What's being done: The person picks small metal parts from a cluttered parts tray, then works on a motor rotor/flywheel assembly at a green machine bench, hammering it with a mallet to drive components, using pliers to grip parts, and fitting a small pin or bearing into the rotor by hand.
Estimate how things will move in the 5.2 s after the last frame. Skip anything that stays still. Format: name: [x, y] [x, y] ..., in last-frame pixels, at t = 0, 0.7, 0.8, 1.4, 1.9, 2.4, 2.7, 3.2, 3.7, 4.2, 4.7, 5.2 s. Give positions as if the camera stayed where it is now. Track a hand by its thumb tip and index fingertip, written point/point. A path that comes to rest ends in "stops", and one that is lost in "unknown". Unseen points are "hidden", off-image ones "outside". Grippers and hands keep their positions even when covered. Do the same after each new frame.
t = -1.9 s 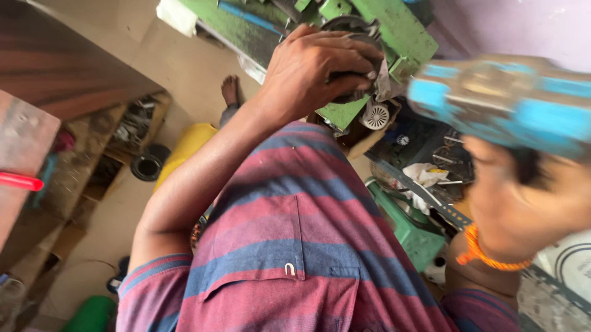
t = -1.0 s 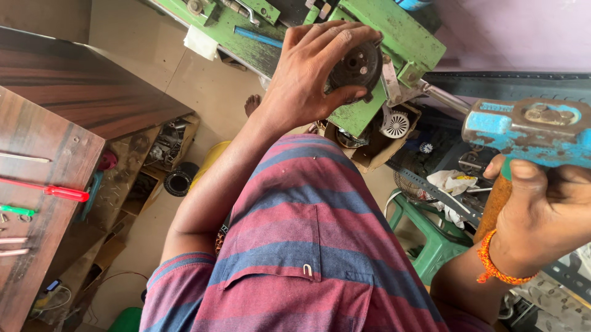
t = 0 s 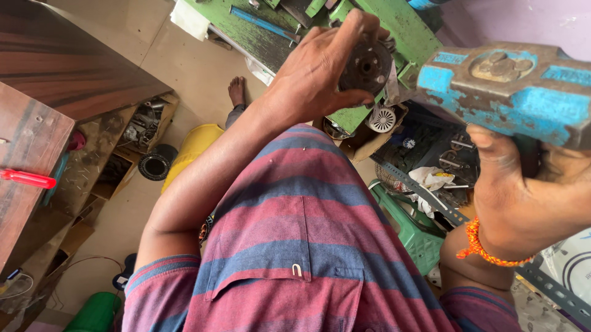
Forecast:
blue hammer with wooden handle: [508, 97] [564, 122] [433, 97] [548, 92] [569, 97] [449, 77] [546, 107] [519, 151] [522, 106] [509, 58] [443, 72] [520, 56]
round metal motor housing: [364, 66] [364, 66] [365, 65] [365, 58] [366, 57] [370, 53] [367, 47] [347, 51] [354, 53] [359, 55] [368, 52] [367, 51]
left hand: [369, 103]/[377, 29] [368, 102]/[375, 20] [368, 99]/[377, 11] [367, 92]/[373, 9] [369, 92]/[375, 8] [371, 87]/outside [370, 82]/outside [347, 81]/outside [352, 83]/outside [360, 87]/[365, 3] [366, 85]/[373, 4] [368, 83]/[376, 7]
right hand: [475, 130]/[518, 107] [488, 157]/outside [460, 137]/[556, 105] [505, 116]/[585, 92] [525, 126]/[575, 109] [477, 100]/[512, 84] [528, 127]/[556, 122] [516, 166]/[509, 159] [505, 121]/[509, 113] [461, 99]/[479, 82] [455, 101]/[478, 77] [488, 94]/[520, 60]

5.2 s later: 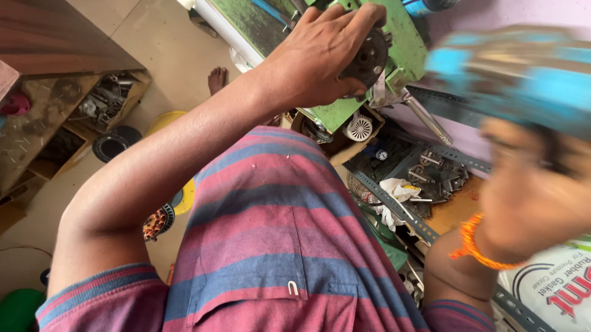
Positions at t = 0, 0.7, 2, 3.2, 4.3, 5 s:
blue hammer with wooden handle: [513, 83] [461, 89] [355, 145] [352, 100] [325, 145] [326, 119]
round metal motor housing: [363, 57] [363, 54] outside outside [351, 40] [327, 39]
small metal pin: hidden hidden hidden hidden [369, 62] [343, 56]
left hand: [359, 91]/[379, 13] [358, 86]/[385, 5] outside outside [356, 104]/outside [348, 98]/[339, 4]
right hand: [477, 116]/[512, 87] [446, 136]/[528, 96] [369, 143]/[363, 135] [365, 90]/[370, 84] [351, 90]/[344, 75] [338, 93]/[347, 83]

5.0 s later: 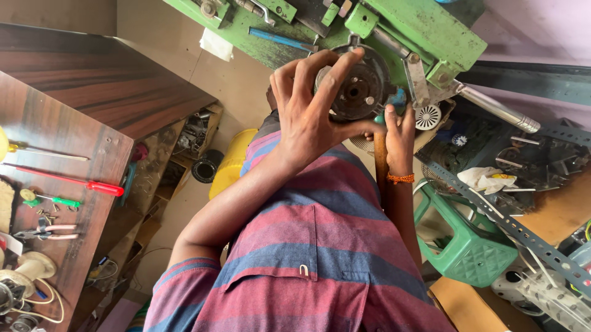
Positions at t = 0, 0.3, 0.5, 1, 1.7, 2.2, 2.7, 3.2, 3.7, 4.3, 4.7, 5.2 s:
blue hammer with wooden handle: [380, 129] [378, 128] [379, 131] [383, 135] [413, 160] [453, 134] outside [583, 138] [590, 190] [458, 126] [555, 259] [423, 158]
round metal motor housing: [351, 88] [349, 89] [349, 89] [352, 90] [352, 90] [358, 89] [366, 94] [368, 93] [361, 95] [359, 103] [356, 92] [342, 83]
small metal pin: [368, 101] [347, 97] stops
left hand: [385, 131]/[356, 55] [349, 151]/[358, 45] [355, 146]/[365, 37] [360, 123]/[350, 56] [348, 144]/[389, 50] [364, 125]/[384, 59] [369, 125]/[394, 59] [367, 116]/[391, 61] [358, 121]/[383, 66] [353, 123]/[379, 67] [356, 119]/[375, 59] [344, 131]/[361, 37]
right hand: [390, 101]/[399, 87] [388, 105]/[403, 92] [387, 105]/[400, 93] [381, 116]/[406, 97] [412, 166]/[445, 139] [444, 134]/[516, 106] [555, 236]/outside [520, 204]/outside [514, 225]/outside [475, 184]/[543, 149] [540, 267]/outside [428, 155]/[470, 126]

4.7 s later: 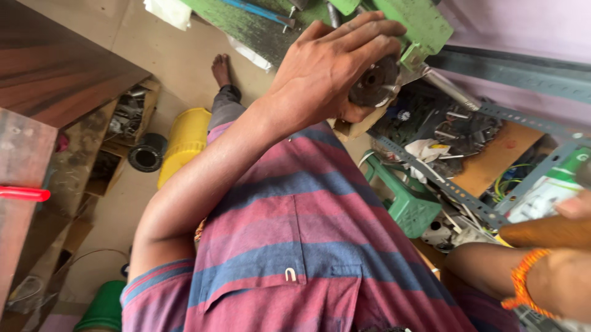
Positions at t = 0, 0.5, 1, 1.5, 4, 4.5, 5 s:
blue hammer with wooden handle: [545, 231] [417, 146] [371, 140] [351, 96] hidden [346, 119] [346, 119]
round metal motor housing: [371, 80] [361, 73] [354, 72] stops
pink-handled pliers: outside outside outside outside outside outside [462, 226]
left hand: [363, 108]/[397, 46] [348, 120]/[385, 20] [324, 110]/[336, 23] [334, 106]/[343, 30] outside [125, 306]/[111, 277] [349, 206]/[359, 169]
right hand: [536, 238]/outside [425, 142]/[459, 114] [386, 131]/[389, 114] [351, 80]/[389, 63] [268, 86]/[276, 75] [329, 227]/[306, 162] [420, 209]/[393, 148]

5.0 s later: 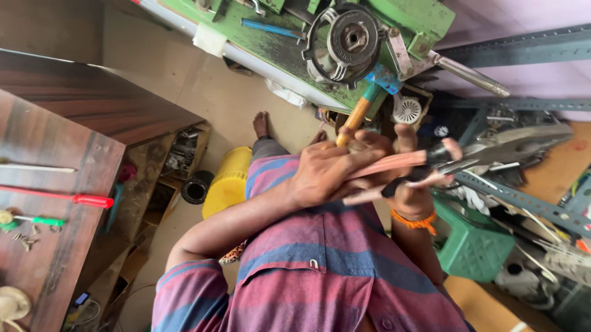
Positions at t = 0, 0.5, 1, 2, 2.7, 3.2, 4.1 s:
round metal motor housing: [343, 44] [343, 44] [353, 42] [362, 48] [366, 45] [357, 43] [341, 39]
pink-handled pliers: [457, 161] [445, 104] [410, 78] [407, 75] [404, 72] [439, 53] [374, 128]
small metal pin: hidden hidden hidden hidden hidden [406, 23] [368, 91]
left hand: [363, 189]/[367, 150] [345, 101]/outside [357, 85]/[373, 14] [360, 87]/[380, 11] [364, 84]/[378, 16] unknown
right hand: [434, 180]/[396, 124] [422, 137]/[436, 98] [435, 102]/[450, 78] [430, 94]/[443, 59] [425, 70]/[433, 55] [414, 87]/[415, 69] [347, 158]/[342, 151]

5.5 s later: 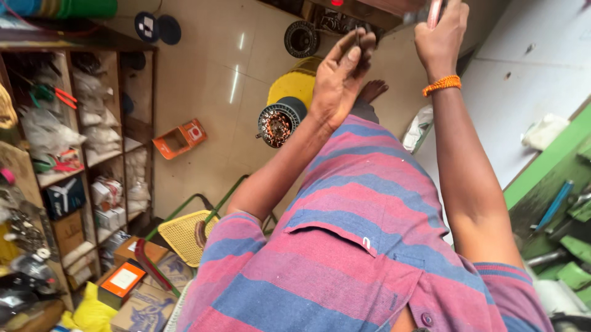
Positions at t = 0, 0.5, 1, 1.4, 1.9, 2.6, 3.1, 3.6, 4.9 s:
small metal pin: [358, 39] [363, 17] [451, 143] [451, 219] [438, 223] hidden hidden hidden hidden
left hand: [362, 35]/[362, 6] [369, 15]/[377, 6] [449, 146]/[452, 143] [460, 227]/[460, 223] [443, 230]/[447, 225] [456, 259]/[469, 254] [463, 269]/[467, 260] [457, 266]/[459, 260] [469, 277]/[476, 272]

